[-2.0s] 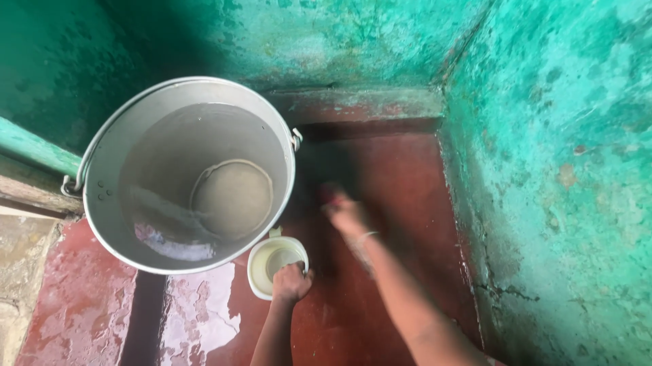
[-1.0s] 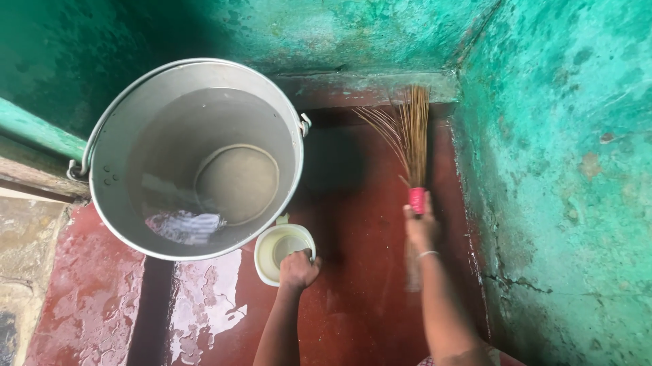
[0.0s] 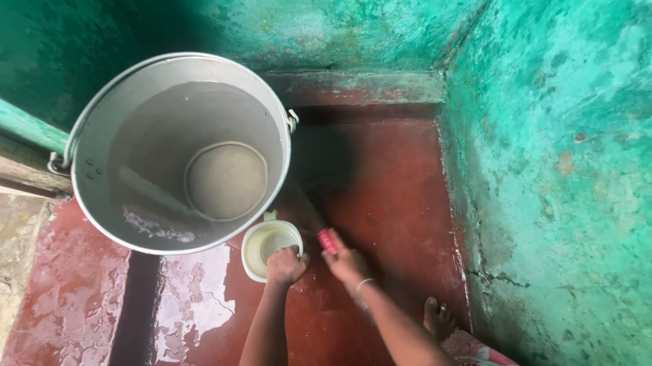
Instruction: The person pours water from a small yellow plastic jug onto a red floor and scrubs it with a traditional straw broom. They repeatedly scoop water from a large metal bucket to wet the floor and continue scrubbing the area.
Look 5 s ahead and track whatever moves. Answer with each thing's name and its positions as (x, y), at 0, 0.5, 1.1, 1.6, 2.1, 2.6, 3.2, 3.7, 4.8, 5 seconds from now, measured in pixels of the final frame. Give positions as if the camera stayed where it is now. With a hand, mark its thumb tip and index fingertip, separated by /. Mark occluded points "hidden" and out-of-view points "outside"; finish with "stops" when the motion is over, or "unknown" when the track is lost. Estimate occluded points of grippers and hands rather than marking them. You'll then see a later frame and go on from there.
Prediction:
straw broom with pink band: (324, 235) (326, 226) (331, 228) (379, 214) (412, 213) (399, 217) (388, 213) (343, 221) (341, 217) (340, 199)
right hand: (328, 254)/(338, 229) (329, 240)/(340, 223) (337, 244)/(349, 222) (367, 229)/(378, 231) (393, 226)/(403, 233) (386, 231)/(399, 237) (376, 230)/(389, 234) (348, 239)/(362, 230) (351, 228)/(362, 215) (345, 214)/(358, 204)

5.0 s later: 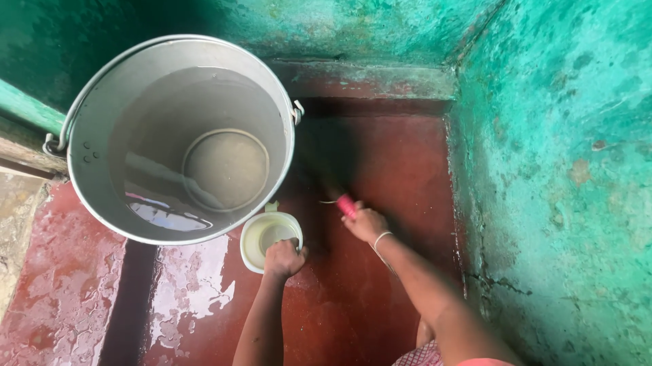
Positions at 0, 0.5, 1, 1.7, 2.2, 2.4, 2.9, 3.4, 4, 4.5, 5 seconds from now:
small pale yellow plastic jug: (271, 241) (270, 245) (268, 245) (262, 252) (279, 347) (317, 327) (281, 327) (321, 260) (266, 247) (267, 244) (266, 240)
straw broom with pink band: (342, 201) (332, 190) (331, 198) (343, 243) (335, 275) (354, 264) (329, 266) (379, 230) (338, 176) (346, 204) (422, 170)
left hand: (305, 249)/(296, 251) (305, 252)/(297, 253) (305, 252)/(295, 253) (270, 284)/(272, 283) (308, 326)/(291, 318) (342, 329)/(330, 313) (317, 308)/(309, 298) (342, 237)/(326, 232) (299, 257)/(292, 257) stops
right hand: (347, 217)/(359, 208) (337, 205)/(350, 194) (332, 214)/(346, 206) (343, 261)/(361, 252) (334, 290)/(353, 286) (355, 278)/(371, 276) (331, 281)/(345, 278) (368, 248)/(386, 244) (343, 192)/(354, 175) (339, 222)/(350, 211) (410, 175)/(407, 179)

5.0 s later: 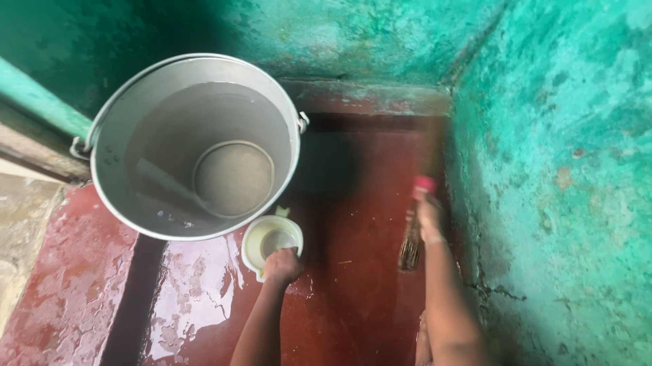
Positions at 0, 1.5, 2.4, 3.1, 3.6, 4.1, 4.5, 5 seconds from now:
small pale yellow plastic jug: (271, 244) (204, 171) (204, 171) (196, 173) (202, 179) (205, 184) stops
straw broom with pink band: (425, 183) (406, 232) (344, 240) (319, 317) outside outside (277, 291) outside
left hand: (301, 261)/(297, 258) (259, 176)/(239, 191) (254, 181)/(236, 194) (247, 181)/(233, 195) (251, 189)/(239, 195) (253, 194)/(240, 197) stops
right hand: (413, 187)/(410, 191) (386, 238)/(397, 251) (349, 255)/(365, 250) (339, 324)/(334, 295) outside outside/(295, 356) (282, 316)/(296, 297) outside

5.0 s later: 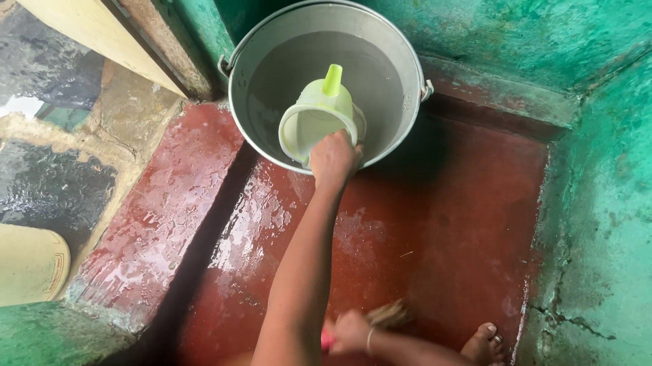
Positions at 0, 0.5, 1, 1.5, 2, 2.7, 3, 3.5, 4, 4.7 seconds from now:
small pale yellow plastic jug: (320, 122) (317, 123) (319, 120) (322, 120) (323, 122) (322, 122) (322, 121) (324, 123) (326, 122) (334, 124)
straw broom with pink band: (324, 340) (325, 327) (350, 275) (385, 256) (330, 300) (330, 286) (330, 284) (339, 233) (324, 318) (334, 318)
right hand: (330, 347)/(334, 319) (342, 338)/(351, 315) (353, 298)/(369, 283) (384, 278)/(402, 267) (348, 311)/(357, 289) (339, 304)/(352, 283) (331, 304)/(346, 285) (334, 261)/(353, 251) (337, 330)/(347, 306) (351, 331)/(361, 310)

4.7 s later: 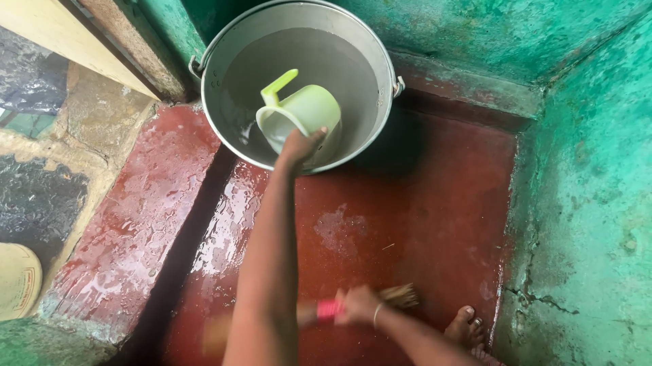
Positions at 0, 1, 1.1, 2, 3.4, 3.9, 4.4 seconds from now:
small pale yellow plastic jug: (298, 121) (222, 316) (232, 336) (154, 324) (96, 332) (101, 329) (101, 324)
straw broom with pink band: (320, 312) (316, 263) (312, 303) (269, 214) (235, 212) (231, 204) (231, 182)
left hand: (325, 130)/(320, 131) (228, 325)/(225, 320) (242, 337)/(237, 331) (166, 292)/(152, 304) (143, 308)/(143, 317) stops
right hand: (338, 322)/(346, 301) (321, 282)/(337, 268) (325, 315)/(334, 291) (284, 234)/(284, 202) (246, 235)/(245, 203) (234, 226)/(236, 196) (238, 207)/(237, 178)

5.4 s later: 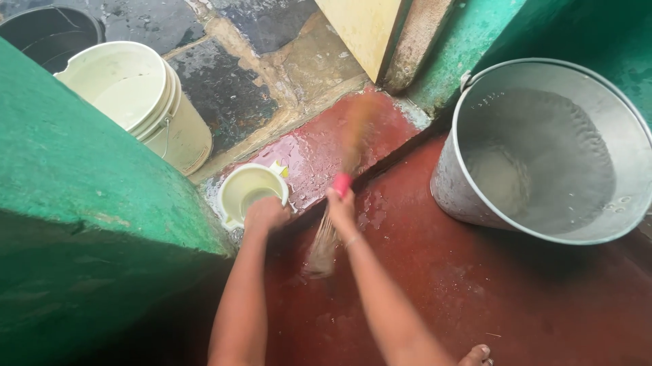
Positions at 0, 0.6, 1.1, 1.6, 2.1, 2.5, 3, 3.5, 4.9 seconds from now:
small pale yellow plastic jug: (253, 194) (256, 193) (255, 191) (256, 189) (255, 189) (258, 188) (257, 186) (258, 184) (320, 209)
straw broom with pink band: (343, 181) (344, 162) (378, 185) (388, 170) (386, 168) (388, 162) (386, 168) (376, 178) (399, 184)
left hand: (286, 208)/(279, 211) (289, 207)/(281, 211) (288, 206)/(281, 211) (289, 208)/(282, 211) (288, 207)/(282, 209) (288, 205)/(283, 208) (289, 203)/(283, 206) (289, 201)/(284, 205) (345, 191)/(336, 186)
right hand: (333, 188)/(344, 186) (333, 163)/(329, 167) (366, 193)/(368, 199) (379, 177)/(379, 185) (383, 173)/(373, 186) (380, 167)/(371, 178) (383, 174)/(372, 187) (379, 183)/(371, 193) (402, 194)/(396, 200)

